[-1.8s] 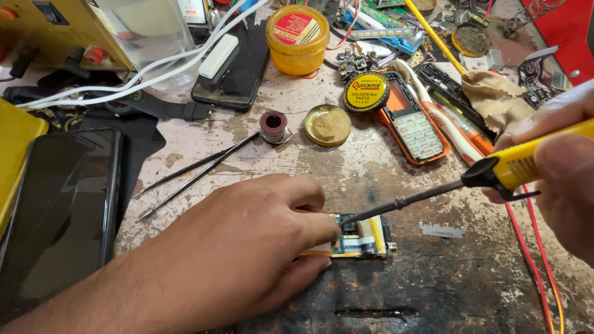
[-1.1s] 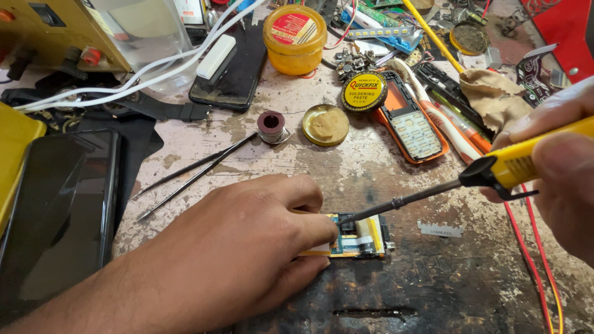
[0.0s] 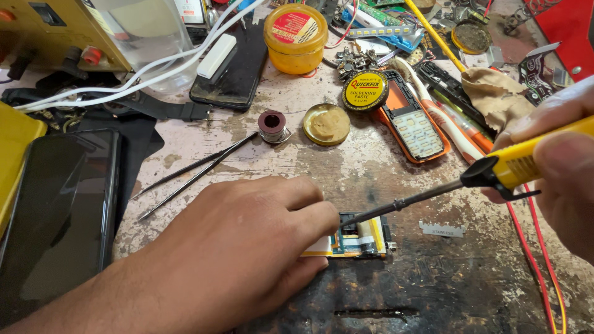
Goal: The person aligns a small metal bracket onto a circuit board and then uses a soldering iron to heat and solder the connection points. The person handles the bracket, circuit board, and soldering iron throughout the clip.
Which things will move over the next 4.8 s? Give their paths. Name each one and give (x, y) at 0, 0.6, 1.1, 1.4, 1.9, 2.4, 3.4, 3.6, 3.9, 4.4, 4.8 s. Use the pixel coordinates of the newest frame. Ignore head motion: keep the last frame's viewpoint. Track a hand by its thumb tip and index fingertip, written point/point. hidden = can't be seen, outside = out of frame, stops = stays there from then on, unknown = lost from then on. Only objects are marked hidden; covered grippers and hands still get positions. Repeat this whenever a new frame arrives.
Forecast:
left hand: (316, 267)/(315, 238) (311, 261)/(328, 196) (311, 261)/(332, 185) (314, 260)/(332, 182) (317, 261)/(335, 177) (314, 260)/(336, 174) (316, 264)/(342, 166) stops
right hand: (486, 127)/(481, 152) (552, 149)/(523, 135) (510, 155)/(497, 184) (497, 140)/(481, 174) (500, 144)/(495, 154) (511, 141)/(500, 155) (548, 155)/(524, 144) (563, 134)/(538, 133) (559, 136)/(534, 130) (540, 155)/(519, 149) (524, 134)/(520, 144)

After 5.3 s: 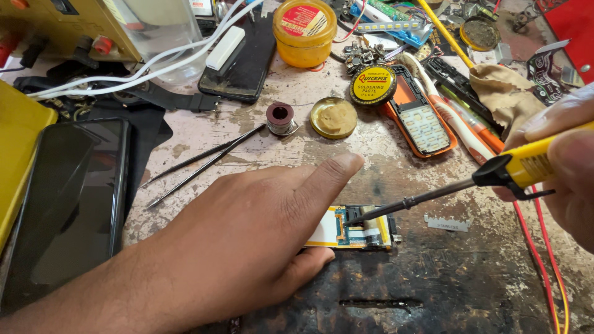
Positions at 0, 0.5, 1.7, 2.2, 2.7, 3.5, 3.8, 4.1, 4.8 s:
yellow soldering iron: (493, 173) (494, 174) (491, 177) (518, 131) (489, 151) stops
phone circuit board with white display panel: (348, 227) (349, 227) (349, 228) (347, 196) (342, 192) stops
left hand: (322, 255)/(348, 157) (324, 256)/(347, 156) (325, 256)/(348, 159) (329, 224)/(338, 151) (326, 193)/(326, 173) (326, 188)/(325, 174) (325, 187)/(326, 175) stops
right hand: (547, 134)/(526, 131) (576, 151)/(542, 137) (565, 144)/(539, 140) (587, 99)/(548, 112) (571, 126)/(543, 121) (570, 132)/(549, 117) (570, 127)/(547, 131) (571, 130)/(553, 131) (572, 133)/(549, 133)

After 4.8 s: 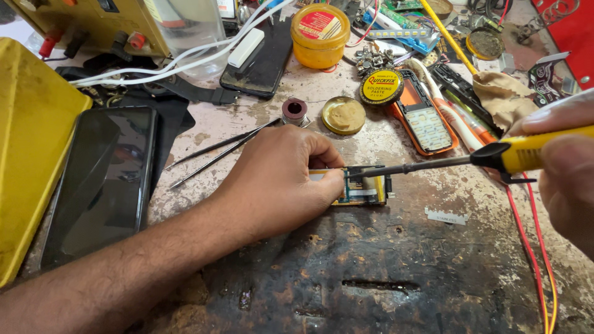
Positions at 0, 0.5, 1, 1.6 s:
yellow soldering iron: (489, 156) (488, 160) (488, 160) (519, 146)
right hand: (565, 138)/(545, 138) (565, 140)/(545, 140) (565, 134)/(547, 134) (579, 134)/(558, 130)

